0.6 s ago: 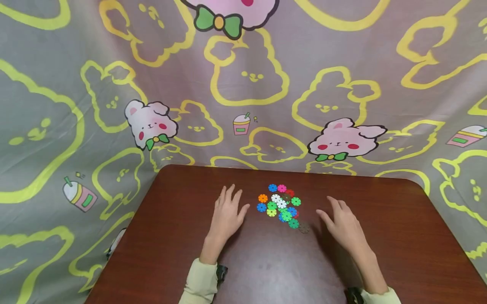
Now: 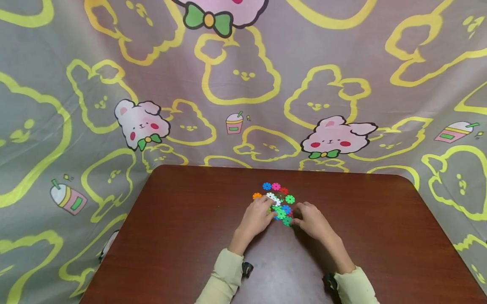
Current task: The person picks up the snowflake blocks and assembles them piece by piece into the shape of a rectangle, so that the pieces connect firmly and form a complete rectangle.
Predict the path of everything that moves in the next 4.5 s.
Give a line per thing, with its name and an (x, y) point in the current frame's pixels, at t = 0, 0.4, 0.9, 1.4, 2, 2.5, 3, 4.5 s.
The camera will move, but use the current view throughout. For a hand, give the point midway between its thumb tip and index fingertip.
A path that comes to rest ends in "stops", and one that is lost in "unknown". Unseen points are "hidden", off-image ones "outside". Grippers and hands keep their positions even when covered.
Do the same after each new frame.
light green snowflake block: (281, 214) (280, 213) (279, 213) (273, 211) (272, 210) (272, 206) (272, 206) (264, 202)
dark green snowflake block: (288, 220) (287, 220) (288, 214) (289, 210) (284, 206) (283, 203) (280, 204) (271, 200)
left hand: (276, 211) (282, 213) (281, 214) (274, 213) (275, 212) (273, 208) (273, 208) (265, 202)
right hand: (293, 218) (288, 222) (290, 215) (289, 205) (286, 200) (287, 200) (284, 201) (298, 219)

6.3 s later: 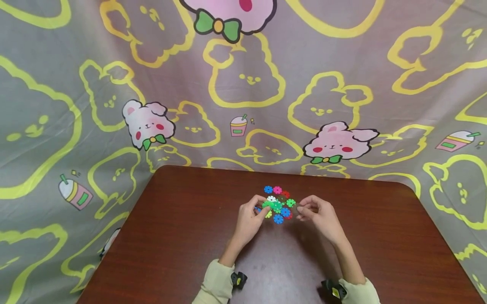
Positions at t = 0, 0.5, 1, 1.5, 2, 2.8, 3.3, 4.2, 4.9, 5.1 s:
light green snowflake block: (267, 204) (271, 207) (274, 208) (273, 207) (274, 208) (272, 209) (264, 200) (259, 208) stops
dark green snowflake block: (276, 205) (280, 208) (283, 210) (282, 208) (283, 209) (280, 210) (271, 207) (268, 210) stops
olive brown snowflake block: (294, 211) (294, 209) (293, 206) (290, 204) (288, 205) (287, 206) (280, 208) (276, 209) stops
left hand: (270, 206) (275, 209) (276, 211) (276, 210) (277, 213) (279, 213) (275, 205) (272, 212) stops
right hand: (299, 208) (299, 206) (297, 206) (295, 206) (291, 203) (288, 205) (279, 217) (291, 208) (291, 219) (295, 218)

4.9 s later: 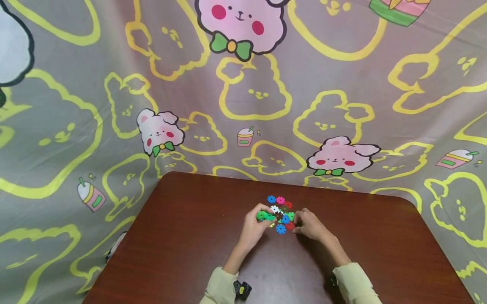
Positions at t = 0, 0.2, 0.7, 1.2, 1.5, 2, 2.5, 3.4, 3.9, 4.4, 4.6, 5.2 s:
right hand: (294, 228) (297, 227) (300, 222) (288, 221) (292, 220) (296, 215) (290, 217) (290, 217) (291, 217) (289, 218) (289, 218) (289, 228)

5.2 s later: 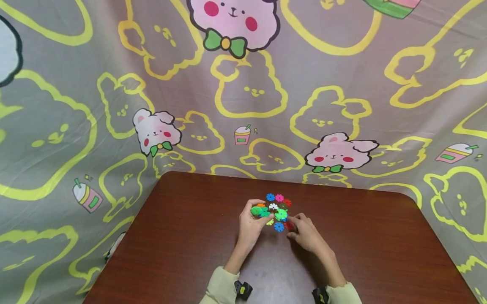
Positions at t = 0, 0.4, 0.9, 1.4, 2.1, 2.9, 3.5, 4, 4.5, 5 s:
light green snowflake block: (256, 211) (252, 208) (254, 208) (254, 208) (255, 207) (259, 213) (258, 211) (249, 207) stops
dark green snowflake block: (265, 212) (261, 210) (263, 211) (262, 209) (263, 210) (268, 214) (267, 212) (258, 207) stops
olive brown snowflake block: (273, 212) (269, 210) (271, 211) (270, 209) (272, 210) (276, 213) (275, 211) (265, 206) stops
light green snowflake block: (281, 215) (277, 212) (279, 213) (278, 213) (280, 213) (284, 215) (283, 214) (274, 208) stops
red snowflake block: (289, 225) (289, 227) (295, 225) (297, 218) (295, 218) (293, 216) (292, 215) (283, 206) stops
right hand: (288, 226) (290, 232) (295, 227) (298, 215) (294, 216) (294, 214) (293, 211) (296, 210) (286, 217) (286, 215)

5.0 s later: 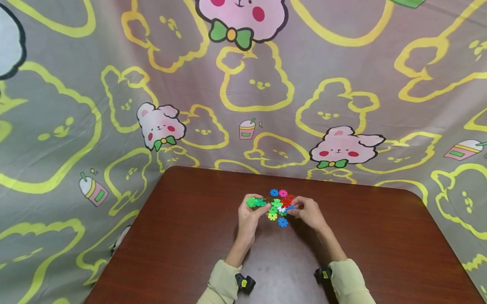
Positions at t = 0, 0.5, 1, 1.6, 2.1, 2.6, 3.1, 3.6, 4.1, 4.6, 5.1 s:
light green snowflake block: (252, 202) (254, 203) (254, 202) (254, 202) (253, 203) (253, 202) (254, 204) (259, 206) (266, 223) (266, 249) (280, 259)
dark green snowflake block: (261, 203) (263, 204) (263, 202) (263, 203) (262, 203) (262, 203) (263, 205) (268, 206) (275, 218) (272, 239) (281, 247)
olive brown snowflake block: (269, 202) (271, 203) (271, 202) (271, 202) (270, 202) (271, 201) (271, 203) (277, 204) (282, 213) (276, 230) (281, 237)
light green snowflake block: (277, 203) (279, 205) (279, 204) (280, 204) (279, 203) (279, 203) (280, 203) (285, 203) (290, 209) (281, 222) (282, 228)
red snowflake block: (285, 202) (288, 203) (288, 201) (289, 202) (289, 201) (288, 201) (289, 202) (293, 200) (297, 202) (284, 214) (282, 218)
blue snowflake block: (290, 208) (299, 209) (300, 208) (299, 205) (299, 202) (297, 203) (298, 204) (301, 200) (304, 200) (287, 208) (285, 210)
left hand: (266, 202) (269, 203) (268, 202) (269, 202) (269, 203) (269, 202) (271, 204) (273, 202) (270, 204) (282, 210) (281, 212)
right hand: (290, 210) (297, 208) (299, 207) (298, 207) (302, 205) (299, 207) (300, 206) (304, 202) (306, 202) (290, 208) (287, 207)

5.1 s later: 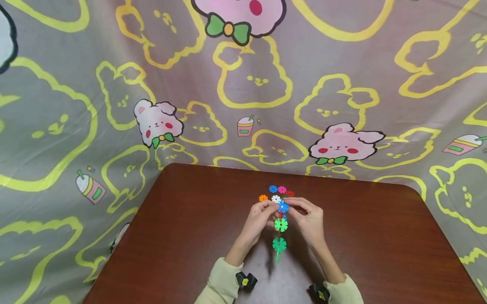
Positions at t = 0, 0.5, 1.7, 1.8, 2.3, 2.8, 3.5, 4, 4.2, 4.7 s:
light green snowflake block: (279, 255) (273, 249) (265, 250) (265, 251) (263, 251) (262, 251) (260, 253) (267, 252) (264, 248) (257, 245)
dark green snowflake block: (279, 244) (273, 238) (268, 240) (268, 241) (267, 241) (266, 242) (264, 242) (270, 243) (266, 239) (260, 236)
olive brown snowflake block: (280, 234) (273, 228) (271, 231) (271, 231) (270, 233) (270, 233) (268, 233) (272, 235) (268, 230) (260, 226)
light green snowflake block: (281, 225) (274, 219) (273, 221) (273, 222) (273, 224) (273, 224) (271, 224) (274, 225) (269, 221) (263, 217)
red snowflake block: (281, 215) (274, 211) (275, 213) (275, 214) (276, 215) (275, 216) (273, 215) (276, 216) (270, 211) (263, 209)
blue snowflake block: (283, 207) (274, 201) (278, 205) (279, 206) (280, 207) (280, 208) (279, 208) (281, 209) (274, 203) (267, 200)
white snowflake block: hidden (282, 204) (291, 197) (290, 198) (286, 199) (285, 199) (282, 199) (282, 200) (274, 193) (268, 192)
left hand: (280, 209) (271, 205) (274, 205) (275, 205) (277, 206) (278, 207) (276, 208) (276, 208) (271, 203) (263, 202)
right hand: (285, 204) (286, 202) (293, 196) (293, 197) (290, 198) (287, 199) (285, 198) (286, 196) (288, 198) (282, 211)

